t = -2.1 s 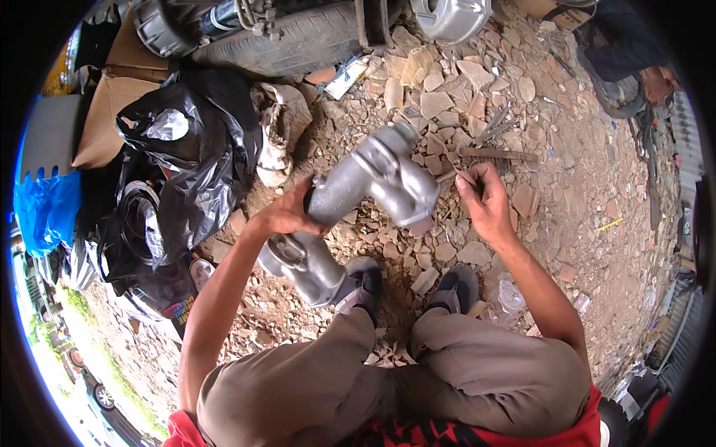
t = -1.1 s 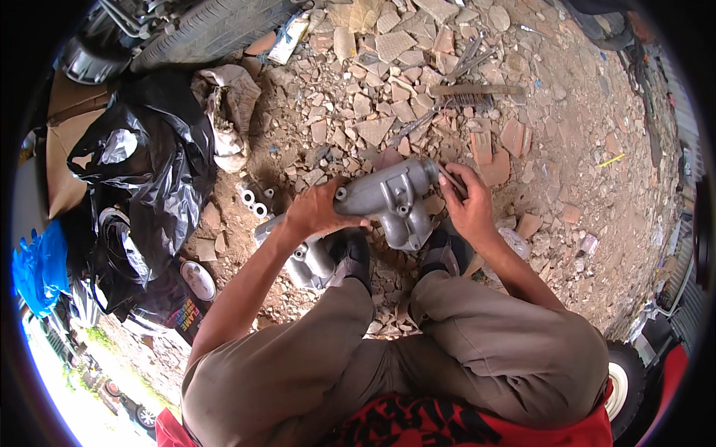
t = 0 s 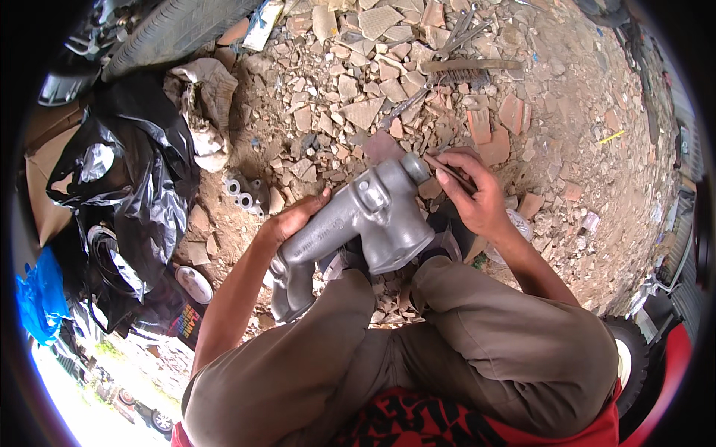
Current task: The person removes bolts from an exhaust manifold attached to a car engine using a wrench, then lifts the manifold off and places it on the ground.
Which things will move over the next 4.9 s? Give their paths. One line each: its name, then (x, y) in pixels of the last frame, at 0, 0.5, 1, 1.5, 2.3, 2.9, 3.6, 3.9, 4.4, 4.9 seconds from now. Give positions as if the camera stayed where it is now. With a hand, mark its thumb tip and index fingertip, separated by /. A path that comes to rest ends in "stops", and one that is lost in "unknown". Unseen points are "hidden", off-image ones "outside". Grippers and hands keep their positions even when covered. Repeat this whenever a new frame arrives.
silver cast metal manifold: (345, 223) (346, 238) (343, 246) (339, 236) (323, 198) (328, 207) (334, 229) (326, 234) stops
rolled piece of brown sandpaper: (445, 171) (408, 127) (405, 128) (401, 124) (440, 118) (423, 130) (418, 188) hidden hidden hidden
left hand: (326, 187)/(338, 216) (345, 211)/(367, 220) (352, 216)/(373, 218) (340, 212)/(360, 208) (312, 118)/(290, 122) (332, 149)/(299, 129) (353, 169)/(353, 179) (393, 186)/(386, 191) (414, 197)/(405, 191) (408, 193)/(400, 193)
right hand: (444, 174)/(440, 159) (413, 142)/(404, 125) (412, 138)/(401, 126) (409, 138)/(398, 119) (441, 125)/(442, 113) (419, 140)/(417, 123) (428, 203)/(413, 174) (432, 228)/(419, 206) (427, 232)/(434, 220) (434, 229)/(432, 221)

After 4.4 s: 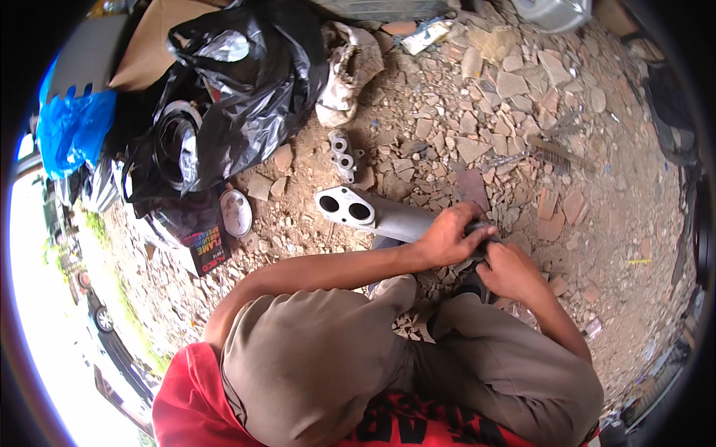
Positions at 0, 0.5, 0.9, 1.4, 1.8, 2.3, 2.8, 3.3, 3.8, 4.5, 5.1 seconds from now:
silver cast metal manifold: (405, 221) (403, 222) (404, 218) (403, 217) (410, 218) (430, 215) (423, 215) (425, 223) (422, 224) (417, 215) (414, 215)
rolled piece of brown sandpaper: hidden hidden (481, 231) (479, 224) (474, 218) (513, 215) (459, 205) (489, 213) (476, 225) (488, 193) (491, 208)
left hand: (491, 231)/(483, 224) (489, 226)/(481, 224) (476, 207)/(466, 213) (475, 194)/(466, 201) (468, 182)/(460, 191) (460, 161)/(454, 173) (443, 147)/(442, 156) (453, 173)/(458, 175) (452, 167)/(452, 192) (427, 134)/(443, 158) (469, 177)/(463, 188)
right hand: (485, 265)/(493, 259) (491, 265)/(492, 258) (485, 257)/(487, 249) (479, 246)/(481, 230) (473, 247)/(475, 220) (511, 230)/(496, 207) (449, 215)/(463, 183) (503, 206)/(483, 214) (514, 201)/(488, 218) (487, 210)/(481, 192) (493, 238)/(492, 217)

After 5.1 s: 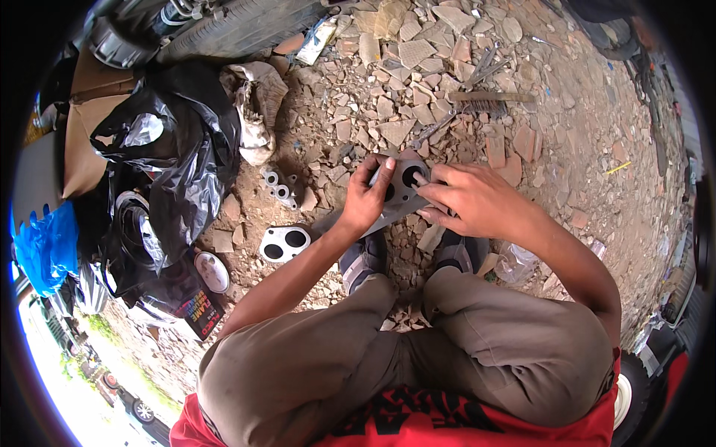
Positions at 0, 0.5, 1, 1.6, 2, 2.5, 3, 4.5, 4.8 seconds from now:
rolled piece of brown sandpaper: (423, 182) (428, 177) (428, 185) (430, 181) (436, 180) (425, 175) (424, 169) (417, 165) (418, 164)
left hand: (393, 161)/(394, 173) (396, 164)/(398, 174) (395, 163)/(399, 172) (393, 157)/(398, 167) (393, 151)/(400, 162) (388, 153)/(395, 164) (373, 146)/(385, 153) (386, 150)/(389, 155) (379, 145)/(387, 151)
right hand: (436, 210)/(428, 190) (425, 184)/(430, 171) (428, 188)/(425, 175) (425, 182)/(425, 171) (425, 175)/(426, 165) (421, 175)/(420, 165) (414, 166)/(413, 156) stops

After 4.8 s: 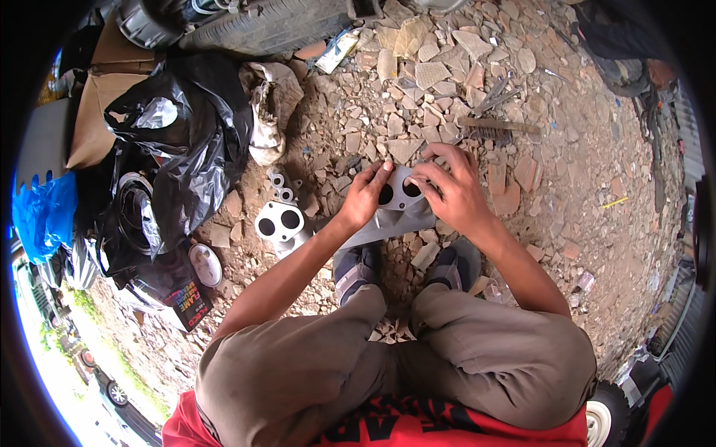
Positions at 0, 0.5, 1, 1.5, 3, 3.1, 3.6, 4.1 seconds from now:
silver cast metal manifold: (356, 223) (357, 217) (341, 205) (266, 199) (373, 148) (315, 151) (205, 165) (167, 162)
rolled piece of brown sandpaper: (423, 184) (453, 141) (438, 164) hidden outside outside outside (186, 207)
left hand: (388, 161)/(393, 168) (379, 150)/(387, 164) (316, 145)/(337, 149) (133, 183)/(184, 136) (285, 56)/(406, 110) (225, 67)/(372, 100) (136, 138)/(215, 117) (140, 137)/(215, 115)
right hand: (418, 185)/(419, 173) (455, 140)/(461, 135) (424, 174)/(439, 145) (371, 239)/(342, 70) outside outside unknown

